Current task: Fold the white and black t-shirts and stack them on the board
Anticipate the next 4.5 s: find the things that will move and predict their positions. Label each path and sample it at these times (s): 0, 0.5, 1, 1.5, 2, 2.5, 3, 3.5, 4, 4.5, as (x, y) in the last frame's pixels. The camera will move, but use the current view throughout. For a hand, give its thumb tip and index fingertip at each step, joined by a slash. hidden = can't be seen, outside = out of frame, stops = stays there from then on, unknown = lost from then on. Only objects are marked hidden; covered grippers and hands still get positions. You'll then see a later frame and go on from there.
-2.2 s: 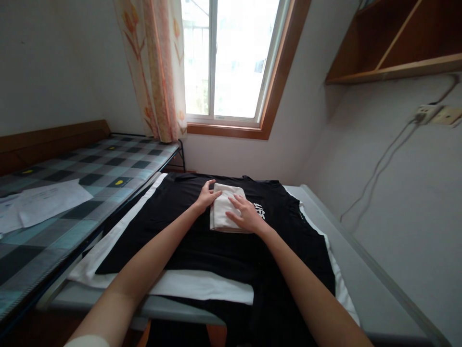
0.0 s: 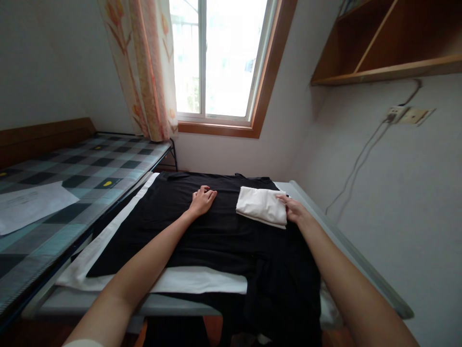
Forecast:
folded white t-shirt: (261, 206) (265, 204) (290, 174) (297, 190) stops
left hand: (215, 192)/(215, 196) (218, 197)/(216, 196) (201, 196)/(195, 188) unknown
right hand: (273, 195)/(275, 196) (274, 206)/(277, 188) (299, 173)/(299, 160) (303, 186)/(311, 182) (284, 191)/(286, 184) (282, 187)/(285, 182) (263, 194)/(263, 186) (255, 204)/(255, 196) (262, 211)/(260, 201) (271, 216)/(266, 208)

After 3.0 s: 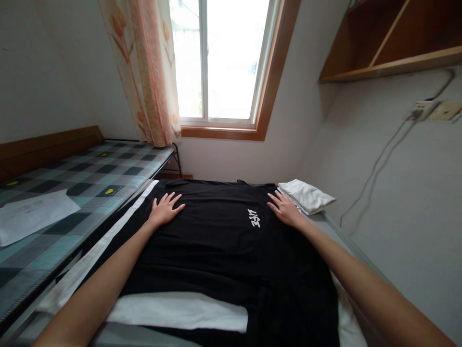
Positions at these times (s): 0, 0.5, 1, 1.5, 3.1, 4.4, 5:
black printed t-shirt: (219, 232) (219, 232) (219, 232) (219, 232) (222, 230) (217, 262) (219, 245)
right hand: (268, 204)/(267, 195) (259, 215)/(259, 206) (267, 223)/(265, 212) (277, 229)/(272, 220) (325, 273)/(329, 276) (359, 345)/(337, 325) (329, 241)/(319, 248)

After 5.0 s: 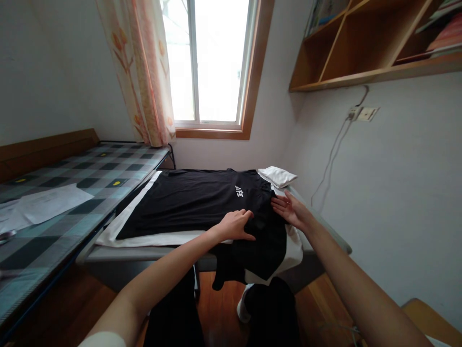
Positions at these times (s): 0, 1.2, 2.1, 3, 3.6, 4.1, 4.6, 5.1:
left hand: (254, 238)/(254, 218) (247, 217)/(245, 215) (237, 224)/(242, 223) (220, 228)/(223, 222) (154, 219)/(155, 220) (147, 218)/(147, 217) (149, 210)/(147, 210) (150, 210)/(147, 209)
right hand: (282, 191)/(276, 196) (265, 202)/(265, 203) (246, 198)/(245, 195) (270, 204)/(269, 204) (281, 216)/(277, 213) (282, 212)/(277, 210) (280, 212)/(275, 209) (246, 221)/(242, 222)

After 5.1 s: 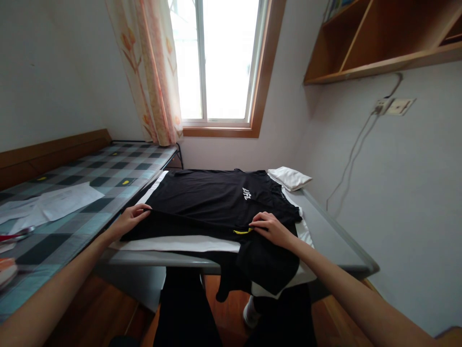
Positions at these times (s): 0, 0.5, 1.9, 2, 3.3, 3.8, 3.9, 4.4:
left hand: (153, 213)/(151, 212) (133, 223)/(133, 222) (164, 183)/(164, 182) (164, 184)/(164, 183) (157, 196)/(156, 194) (181, 195)/(181, 190) (202, 198)/(204, 191) (241, 190)/(240, 187)
right hand: (254, 229)/(249, 228) (253, 236)/(253, 242) (240, 189)/(239, 190) (239, 190)/(240, 191) (290, 210)/(291, 213) (282, 212)/(279, 209) (283, 211)/(281, 210) (281, 200)/(282, 205)

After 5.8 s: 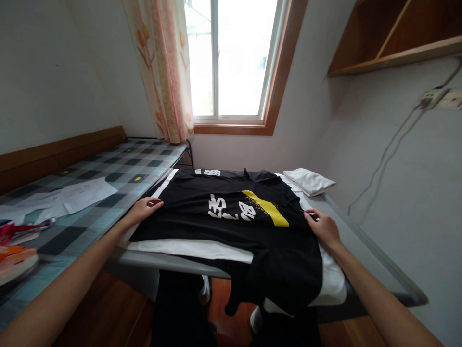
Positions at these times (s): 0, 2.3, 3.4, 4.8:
left hand: (164, 205)/(163, 205) (173, 194)/(165, 198) unknown
right hand: (305, 213)/(304, 213) (305, 213)/(303, 213) (284, 204)/(285, 202) (286, 214)/(282, 203)

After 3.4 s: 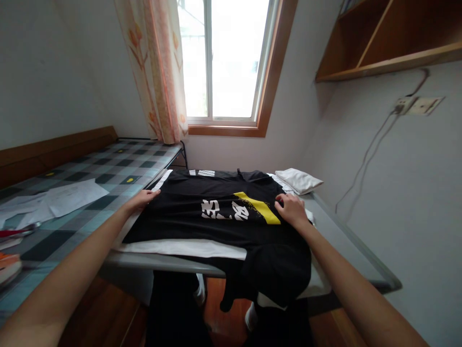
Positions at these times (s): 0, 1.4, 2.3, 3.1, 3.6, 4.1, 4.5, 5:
right hand: (276, 202)/(277, 200) (278, 212)/(274, 202) (252, 194)/(251, 194) (269, 180)/(270, 178) (262, 174)/(260, 172) (258, 174)/(258, 171) (263, 185)/(257, 182) (264, 186)/(266, 181)

